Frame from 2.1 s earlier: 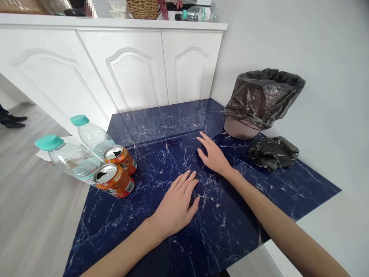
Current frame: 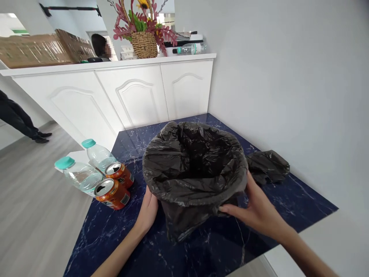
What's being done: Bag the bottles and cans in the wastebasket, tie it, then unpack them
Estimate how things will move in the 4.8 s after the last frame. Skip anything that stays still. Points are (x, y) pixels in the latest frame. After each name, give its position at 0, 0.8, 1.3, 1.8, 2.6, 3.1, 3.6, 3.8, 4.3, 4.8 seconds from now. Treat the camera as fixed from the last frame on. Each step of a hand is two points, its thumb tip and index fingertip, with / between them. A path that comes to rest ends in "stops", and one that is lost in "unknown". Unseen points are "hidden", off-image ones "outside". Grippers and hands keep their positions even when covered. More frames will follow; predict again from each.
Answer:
black bin liner bag: (195, 171) (207, 178) stops
clear bottle with teal cap: (82, 177) (82, 177) (106, 168) (169, 144) (166, 175) (176, 184) stops
clear bottle with teal cap: (100, 157) (100, 157) (100, 157) (100, 157) (100, 157) (100, 157) (100, 157) (104, 157) (129, 154) (188, 149)
left hand: (159, 185)/(164, 174) (74, 157)/(58, 152) unknown
right hand: (220, 201)/(238, 155) (234, 209)/(230, 189) (235, 208)/(229, 193) (236, 206)/(230, 195) (237, 206)/(230, 197) (239, 205)/(231, 199) stops

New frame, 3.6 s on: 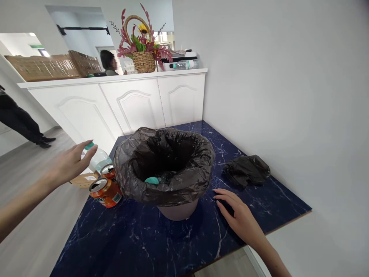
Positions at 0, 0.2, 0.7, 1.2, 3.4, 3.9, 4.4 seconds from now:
clear bottle with teal cap: (99, 158) (101, 159) (115, 156) (154, 150) (177, 181) stops
orange soda can: (110, 174) (110, 174) (110, 174) hidden (118, 176) (116, 131) (170, 165)

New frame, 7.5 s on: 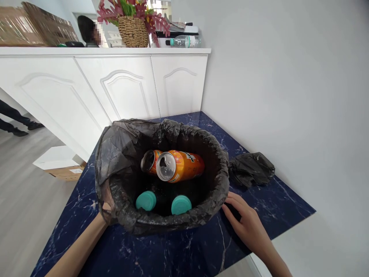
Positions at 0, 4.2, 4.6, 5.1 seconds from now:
black bin liner bag: hidden (171, 156) (177, 162) (187, 166)
right hand: (224, 206)/(218, 202) (294, 117)/(305, 95) (327, 134)/(342, 130) (280, 147)/(262, 149)

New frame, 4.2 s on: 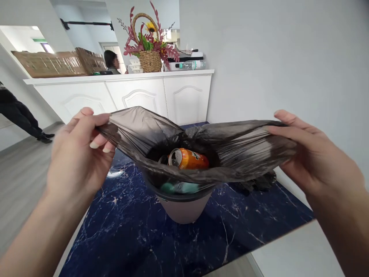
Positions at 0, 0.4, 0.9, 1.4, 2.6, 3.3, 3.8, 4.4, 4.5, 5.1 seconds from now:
black bin liner bag: (184, 154) (189, 156) (195, 164) (194, 166) (184, 146) (181, 176) (176, 180) (180, 166) stops
left hand: (113, 123)/(93, 120) (107, 138)/(82, 131) (104, 155)/(121, 156) (168, 150)/(163, 163) (117, 102)/(108, 98) (44, 138)/(49, 154) (98, 132)/(136, 160) (157, 145)/(162, 122) (177, 172)/(172, 134) (162, 142)/(171, 144)
right hand: (265, 130)/(274, 115) (287, 141)/(300, 138) (266, 151)/(254, 153) (228, 213)/(213, 181) (254, 99)/(256, 109) (309, 107)/(277, 141) (190, 170)/(176, 160) (160, 173)/(158, 188) (163, 168)/(158, 183) (216, 98)/(205, 133)

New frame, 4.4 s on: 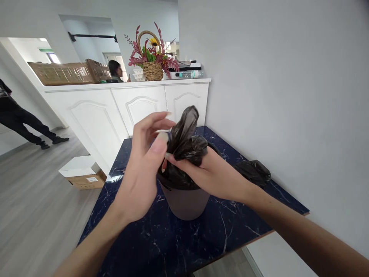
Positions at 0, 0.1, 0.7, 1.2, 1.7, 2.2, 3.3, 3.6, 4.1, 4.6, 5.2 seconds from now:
black bin liner bag: (184, 152) (185, 152) (183, 152) (186, 158) (180, 150) (187, 149) (183, 158) (184, 155) (192, 162) (192, 167) (196, 164)
left hand: (169, 135)/(170, 119) (182, 157)/(177, 130) (169, 136)/(175, 140) (158, 121)/(158, 145) (198, 143)/(189, 148) (183, 124)/(174, 142) (217, 166)/(181, 115) (203, 171)/(183, 137) (187, 162)/(186, 161) (181, 159)/(189, 167) (188, 155)/(184, 172)
right hand: (169, 160)/(167, 171) (170, 155)/(167, 167) (210, 102)/(203, 128) (202, 114)/(205, 127) (185, 164)/(190, 171) (196, 129)/(195, 143) (173, 134)/(173, 151) (175, 125)/(170, 143) (183, 152)/(202, 165) (203, 161)/(197, 168) (203, 144)/(191, 143)

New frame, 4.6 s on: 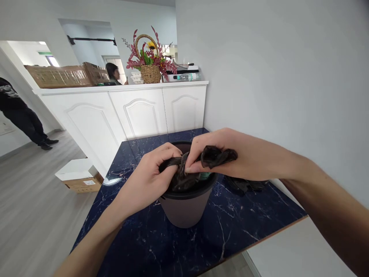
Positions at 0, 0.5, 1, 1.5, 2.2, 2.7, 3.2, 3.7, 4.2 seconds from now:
black bin liner bag: (186, 173) (190, 169) (182, 173) (181, 171) (175, 169) stops
left hand: (175, 164)/(183, 173) (182, 160)/(178, 178) (168, 154)/(172, 170) (171, 152)/(187, 170) (164, 135)/(172, 140) (153, 147)/(160, 152) (175, 124)/(178, 138) (144, 117)/(149, 121) (132, 121)/(140, 125)
right hand: (197, 167)/(190, 174) (196, 149)/(184, 148) (202, 159)/(181, 171) (193, 148)/(179, 151) (189, 159)/(177, 160) (203, 163)/(193, 167) (190, 159)/(183, 169) (205, 163)/(209, 186) (210, 160)/(217, 181)

